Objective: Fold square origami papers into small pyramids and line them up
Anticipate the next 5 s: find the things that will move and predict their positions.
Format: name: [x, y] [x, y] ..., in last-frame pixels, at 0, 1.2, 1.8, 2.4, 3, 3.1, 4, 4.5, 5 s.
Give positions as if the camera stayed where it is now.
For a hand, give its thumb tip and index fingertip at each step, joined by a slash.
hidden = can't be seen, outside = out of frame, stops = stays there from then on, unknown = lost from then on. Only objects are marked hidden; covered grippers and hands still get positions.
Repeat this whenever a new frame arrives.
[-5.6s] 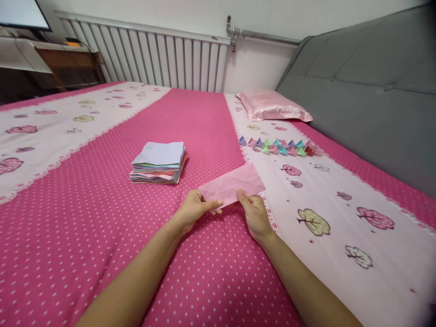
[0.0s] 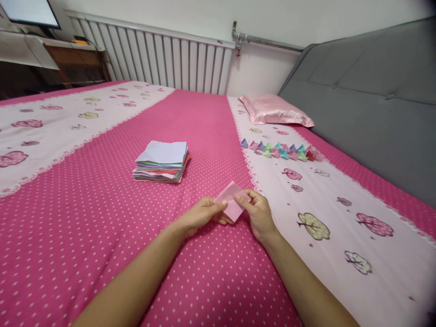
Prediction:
pink origami paper: [232, 201] [234, 209] [233, 208] [232, 194] [231, 192] [230, 192] [217, 190] [219, 190] [218, 184]
left hand: [230, 203]/[235, 214] [229, 200]/[225, 214] [226, 195]/[231, 216] [231, 206]/[233, 205] [229, 206]/[234, 200] [228, 204]/[233, 195] [213, 186]/[219, 182] [215, 187]/[222, 183] [227, 203]/[231, 192]
right hand: [237, 196]/[238, 198] [241, 192]/[239, 202] [241, 192]/[239, 202] [236, 197]/[237, 182] [234, 200]/[233, 194] [236, 200]/[232, 198] [234, 202]/[228, 198] [229, 205]/[226, 199] [232, 199]/[228, 195]

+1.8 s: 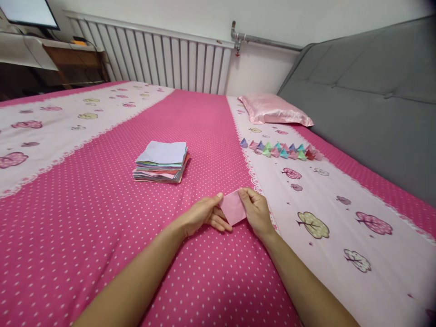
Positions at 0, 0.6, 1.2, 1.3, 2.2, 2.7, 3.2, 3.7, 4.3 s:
pink origami paper: [233, 207] [232, 194] [230, 191] [230, 192] [217, 190] [218, 190] [218, 184] stops
left hand: [226, 194]/[231, 216] [230, 206]/[233, 205] [229, 206]/[234, 200] [228, 203]/[233, 194] [213, 186]/[219, 182] [215, 187]/[222, 182] [227, 202]/[231, 191] [226, 200]/[229, 196] [227, 199]/[228, 198]
right hand: [241, 192]/[238, 201] [235, 196]/[237, 182] [234, 199]/[233, 193] [236, 199]/[232, 197] [234, 201]/[227, 198] [229, 204]/[226, 198] [232, 198]/[228, 195] [233, 197]/[243, 195] [228, 202]/[227, 198]

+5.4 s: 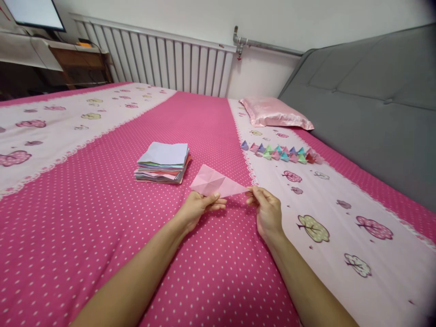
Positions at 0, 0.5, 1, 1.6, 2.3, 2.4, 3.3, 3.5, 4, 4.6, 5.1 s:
pink origami paper: [215, 184] [219, 184] [231, 195] [234, 201] [229, 207] [227, 206] [222, 197] stops
left hand: [222, 195]/[223, 199] [222, 195]/[221, 195] [223, 199]/[226, 189] [211, 181]/[218, 183] [225, 202]/[226, 195] [224, 200]/[223, 195] [225, 196]/[227, 198] [228, 201]/[230, 196] [229, 204]/[226, 197] [230, 208]/[229, 208] [231, 205]/[231, 205]
right hand: [254, 187]/[248, 190] [242, 196]/[247, 180] [232, 205]/[240, 178] [237, 209]/[237, 208] [232, 211]/[231, 207] [233, 210]/[232, 206] [232, 203]/[230, 204] [235, 199]/[235, 203] [233, 201]/[238, 205] [239, 196]/[249, 189] [229, 202]/[228, 209]

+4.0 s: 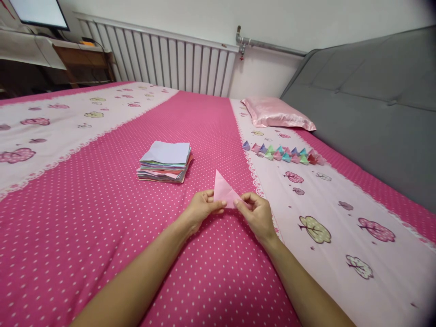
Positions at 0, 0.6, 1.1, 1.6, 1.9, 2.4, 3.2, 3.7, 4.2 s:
pink origami paper: [224, 193] [225, 195] [225, 193] [225, 194] [226, 192] [226, 185] [236, 209] stops
left hand: [231, 203]/[228, 196] [232, 207]/[231, 207] [234, 204]/[233, 204] [233, 205]/[231, 206] [233, 206]/[232, 205] [222, 189]/[221, 194] [229, 198]/[226, 207] stops
right hand: [235, 200]/[240, 205] [241, 195]/[251, 188] [232, 201]/[230, 208] [247, 192]/[245, 197] [252, 190]/[248, 192] [259, 194]/[244, 193] [248, 196]/[240, 193] [246, 196]/[241, 192] [246, 198]/[240, 189]

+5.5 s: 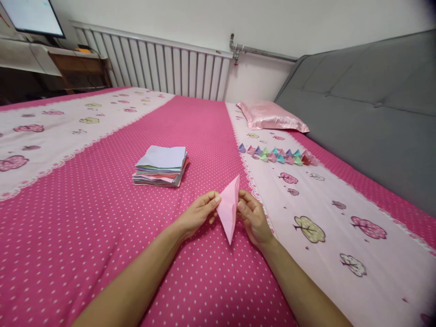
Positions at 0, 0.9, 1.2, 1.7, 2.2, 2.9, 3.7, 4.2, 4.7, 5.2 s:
pink origami paper: [229, 209] [228, 209] [227, 209] [225, 209] [235, 216] [233, 212] [227, 206] [226, 218] stops
left hand: [222, 198]/[220, 208] [222, 198]/[221, 208] [223, 198]/[223, 209] [222, 197]/[220, 206] [228, 200]/[229, 202] [228, 214]/[233, 195] [219, 198]/[225, 188] [220, 216]/[226, 203] [220, 216]/[220, 204] [219, 223]/[216, 214]
right hand: [237, 203]/[232, 193] [237, 202]/[233, 194] [236, 202]/[231, 195] [232, 202]/[231, 196] [225, 210]/[227, 197] [235, 207]/[229, 195] [238, 210]/[227, 195] [226, 215]/[223, 204] [228, 217]/[222, 204] [236, 222]/[231, 217]

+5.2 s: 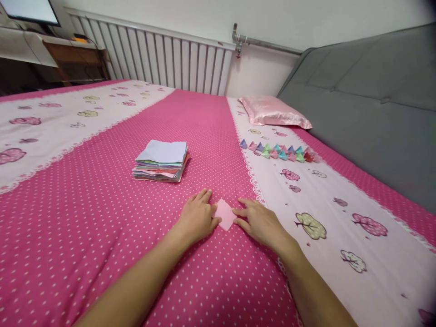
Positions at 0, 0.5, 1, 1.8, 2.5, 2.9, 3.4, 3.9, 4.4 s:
left hand: [220, 219]/[216, 210] [211, 211]/[209, 215] [216, 224]/[221, 222] [216, 220]/[223, 219] [222, 219]/[222, 220] [219, 212]/[217, 217] [213, 209]/[210, 210] [217, 210]/[218, 210] [212, 212]/[218, 211]
right hand: [236, 218]/[232, 212] [239, 218]/[235, 215] [240, 217]/[230, 207] [233, 225]/[229, 210] [235, 218]/[228, 211] [236, 214]/[232, 215] [234, 208]/[238, 213] [227, 211]/[229, 208] [234, 211]/[231, 208]

